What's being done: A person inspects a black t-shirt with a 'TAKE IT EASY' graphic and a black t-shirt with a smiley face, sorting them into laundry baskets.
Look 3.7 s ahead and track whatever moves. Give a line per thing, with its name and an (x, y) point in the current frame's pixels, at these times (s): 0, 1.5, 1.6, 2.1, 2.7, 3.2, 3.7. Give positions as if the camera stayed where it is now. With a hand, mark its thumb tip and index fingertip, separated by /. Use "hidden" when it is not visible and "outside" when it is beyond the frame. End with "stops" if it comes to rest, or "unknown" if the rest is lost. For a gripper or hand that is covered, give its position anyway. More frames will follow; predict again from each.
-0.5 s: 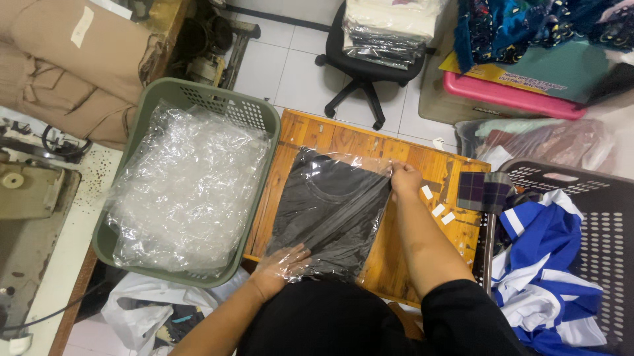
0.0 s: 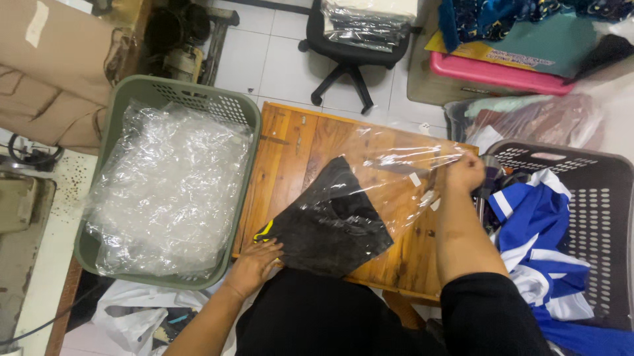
clear plastic garment bag: (388, 183) (184, 161) (144, 183) (142, 207) (154, 192) (179, 200) (191, 194)
left hand: (279, 262)/(285, 254) (164, 161)/(150, 151) (120, 188)/(115, 182) (134, 264)/(91, 258) (167, 222)/(130, 202) (184, 224)/(153, 207) (201, 222)/(173, 210)
right hand: (469, 153)/(465, 156) (238, 202)/(222, 201) (227, 205)/(204, 203) (209, 178)/(189, 178) (172, 183)/(168, 155) (177, 177)/(189, 155) (190, 178)/(201, 160)

